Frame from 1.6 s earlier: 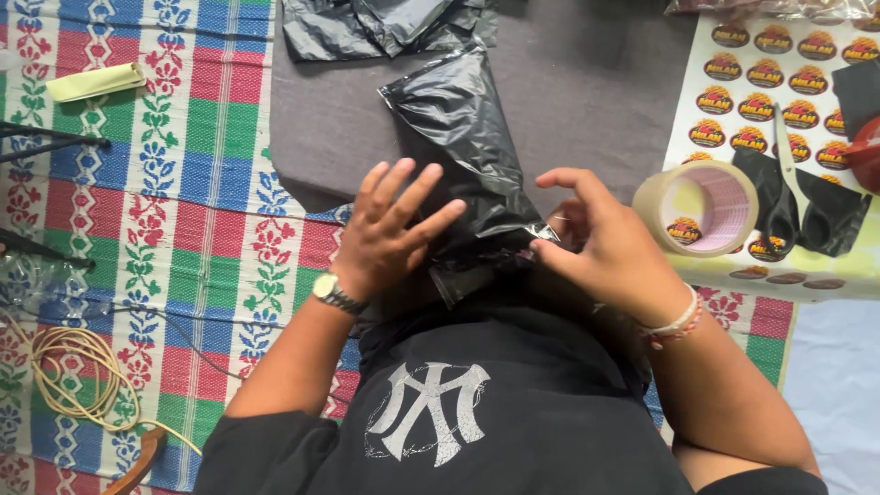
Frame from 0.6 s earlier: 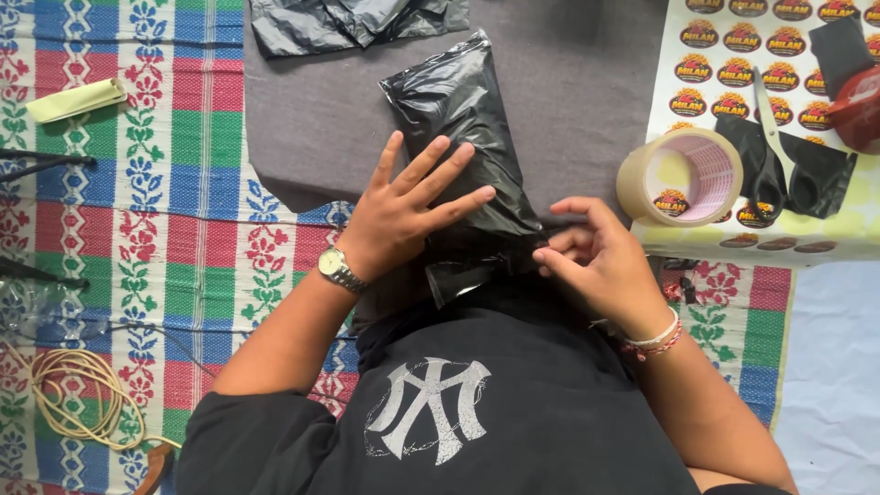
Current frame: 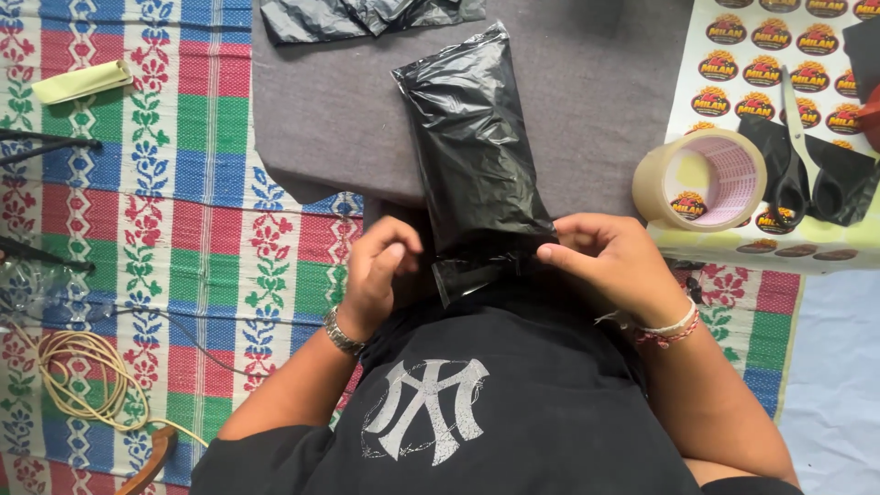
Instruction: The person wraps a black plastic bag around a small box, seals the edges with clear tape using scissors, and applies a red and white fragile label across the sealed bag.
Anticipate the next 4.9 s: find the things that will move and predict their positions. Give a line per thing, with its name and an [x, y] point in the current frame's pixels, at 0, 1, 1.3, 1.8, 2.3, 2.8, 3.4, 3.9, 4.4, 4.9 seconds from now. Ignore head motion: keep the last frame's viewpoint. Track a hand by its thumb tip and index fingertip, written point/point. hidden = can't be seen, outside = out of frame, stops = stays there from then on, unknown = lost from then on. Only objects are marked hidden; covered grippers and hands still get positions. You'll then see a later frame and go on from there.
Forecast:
black plastic-wrapped package: [472, 151] [474, 150] [472, 148] [471, 169] [497, 266] [501, 164] [499, 139] [484, 137] [485, 135] [479, 131]
left hand: [400, 245]/[420, 247] [444, 264]/[439, 257] [433, 255]/[427, 257] [421, 259]/[426, 269] [402, 311]/[397, 308] [431, 106]/[420, 94] [439, 33]/[443, 36] [421, 33]/[430, 37] [410, 33]/[418, 36] [402, 28]/[411, 34]
right hand: [546, 255]/[544, 240] [541, 261]/[544, 249] [533, 251]/[539, 248] [541, 254]/[544, 257] [589, 283]/[630, 292] [590, 127]/[614, 125] [580, 57]/[587, 61] [575, 50]/[576, 63] [583, 43]/[576, 60] [573, 44]/[576, 59]

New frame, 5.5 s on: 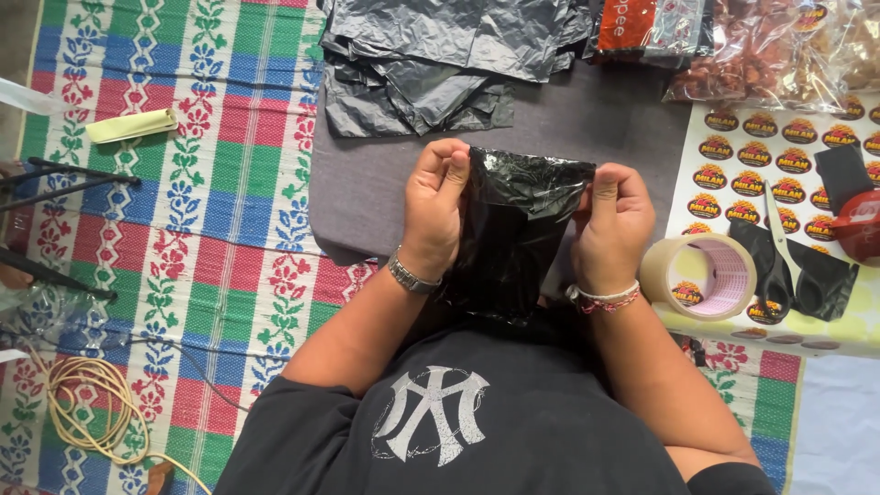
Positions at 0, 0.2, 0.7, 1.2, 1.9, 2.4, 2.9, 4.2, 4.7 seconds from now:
black plastic-wrapped package: [514, 231] [520, 233] [519, 231] [519, 230] [530, 226] [532, 227] [527, 232] [521, 244] [525, 241]
left hand: [453, 153]/[460, 153] [457, 154]/[465, 154] [459, 153]/[469, 151] [455, 153]/[463, 149] [474, 153]/[486, 131] [492, 161]/[489, 135] [485, 145]/[502, 154] [503, 170]/[520, 160] [508, 192]/[517, 186]
right hand: [613, 167]/[597, 176] [625, 169]/[604, 168] [616, 160]/[601, 162] [608, 184]/[611, 163] [620, 165]/[584, 177] [617, 161]/[584, 184] [607, 154]/[569, 172] [576, 174]/[551, 183] [593, 159]/[565, 181]

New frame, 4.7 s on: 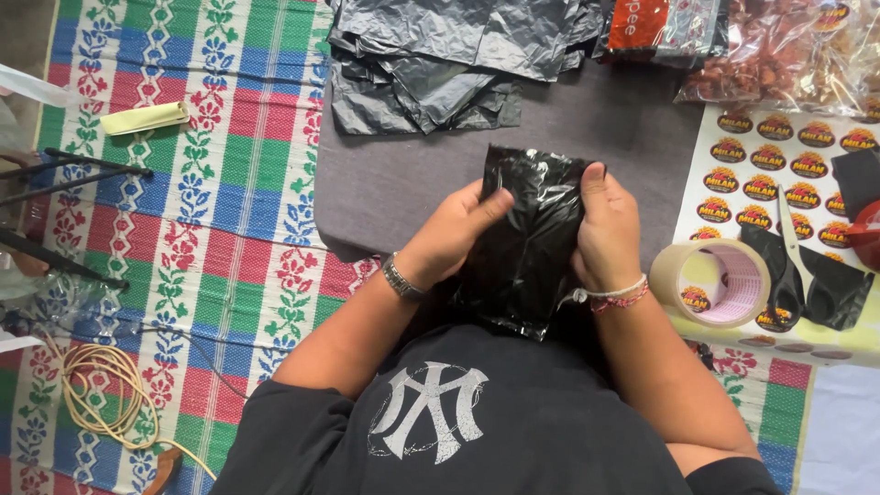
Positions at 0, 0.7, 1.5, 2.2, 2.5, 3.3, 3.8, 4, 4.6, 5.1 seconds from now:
black plastic-wrapped package: [528, 241] [535, 170] [513, 205] [492, 205] [495, 206] [530, 206] [528, 202] [526, 202] [561, 198] [561, 198]
clear tape roll: [711, 282] [711, 282] [711, 282] [711, 282] [711, 282] [711, 282] [711, 282] [711, 282] [711, 282] [770, 258]
left hand: [511, 191]/[521, 185] [510, 247]/[505, 182] [502, 233]/[487, 170] [428, 184]/[380, 133] [453, 198]/[422, 154] [477, 248]/[445, 247] [448, 243]/[447, 250] [445, 237]/[447, 254] [457, 214]/[451, 227] [587, 223]/[589, 164]
right hand: [598, 159]/[570, 181] [676, 170]/[626, 125] [514, 238]/[547, 167] [510, 224]/[538, 163] [509, 223]/[537, 162] [538, 236]/[586, 181] [539, 235]/[586, 179] [538, 235]/[584, 179] [582, 276]/[643, 219] [713, 277]/[877, 206]

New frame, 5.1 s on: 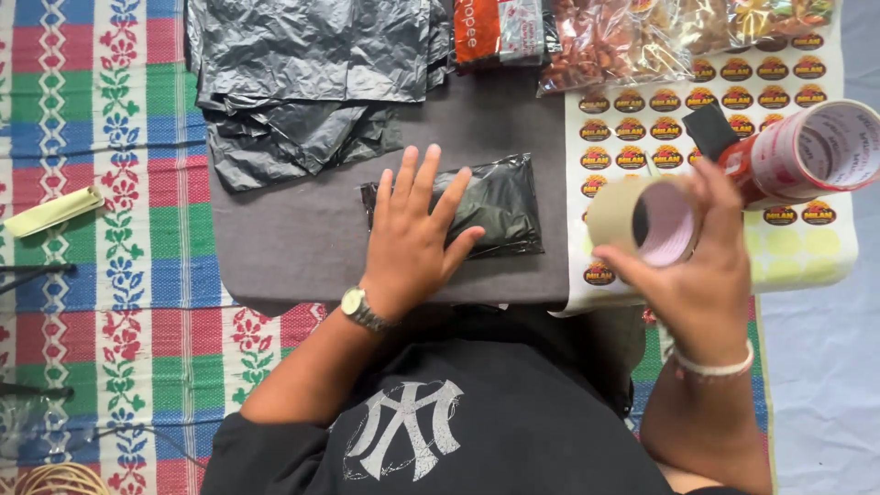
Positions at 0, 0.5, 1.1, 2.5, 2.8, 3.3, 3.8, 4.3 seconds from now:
clear tape roll: [643, 224] [665, 143] [669, 152] stops
red and white fragile tape roll: [821, 148] [821, 148] [805, 157] [531, 259] [516, 253] [527, 262] [524, 270] [517, 271]
left hand: [482, 228]/[466, 174] [508, 222]/[500, 164] [506, 236]/[497, 162] [497, 245]/[501, 210] [490, 249]/[494, 244] [500, 275]/[513, 274] [492, 255]/[512, 240] [479, 253]/[494, 251]
right hand: [598, 254]/[701, 162] [619, 176]/[696, 89] [820, 197]/[820, 195] [553, 309]/[552, 248] [534, 291]/[543, 247] [517, 312]/[530, 284] [529, 338]/[524, 290] [541, 304]/[537, 281]

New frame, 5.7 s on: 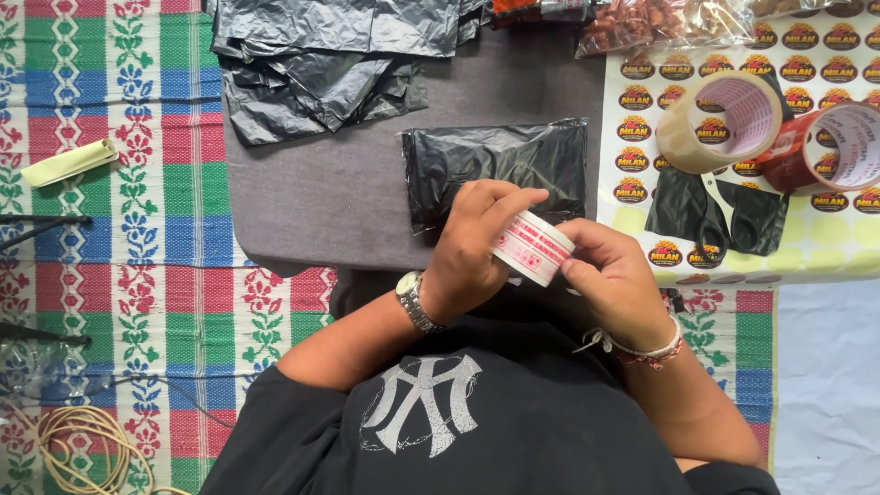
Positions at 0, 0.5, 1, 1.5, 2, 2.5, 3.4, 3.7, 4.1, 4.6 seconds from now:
red and white fragile tape roll: [532, 247] [537, 249] [539, 249] [541, 248] [552, 239] [568, 233] [547, 258] [546, 259] [577, 249] [578, 255]
left hand: [524, 220]/[546, 189] [525, 219]/[550, 191] [525, 218]/[551, 189] [526, 217]/[551, 187] [511, 250]/[547, 183] [546, 232]/[552, 221] [499, 205]/[503, 218] [497, 201]/[503, 211] [488, 194]/[495, 199] [501, 231]/[500, 223]
right hand: [561, 266]/[545, 254] [574, 259]/[548, 246] [576, 256]/[547, 244] [580, 266]/[546, 241] [552, 290]/[557, 258] [536, 278]/[552, 257] [539, 288]/[556, 273] [540, 288]/[563, 275] [567, 279]/[590, 249] [570, 285]/[591, 247]

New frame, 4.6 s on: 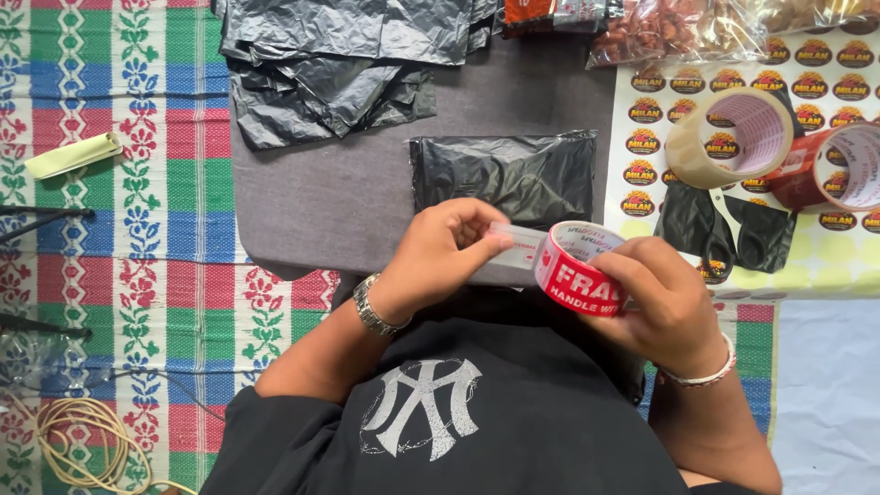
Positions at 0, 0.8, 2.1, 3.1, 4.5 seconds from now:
red and white fragile tape roll: [584, 268] [592, 216] [651, 140] [667, 139] [643, 138]
left hand: [507, 242]/[507, 234] [480, 197]/[478, 202] [421, 126]/[409, 127] [368, 121]/[357, 128] [372, 139]/[364, 142]
right hand: [576, 298]/[597, 261] [574, 259]/[600, 208] [645, 158]/[653, 117] [631, 173]/[628, 122] [635, 168]/[616, 132]

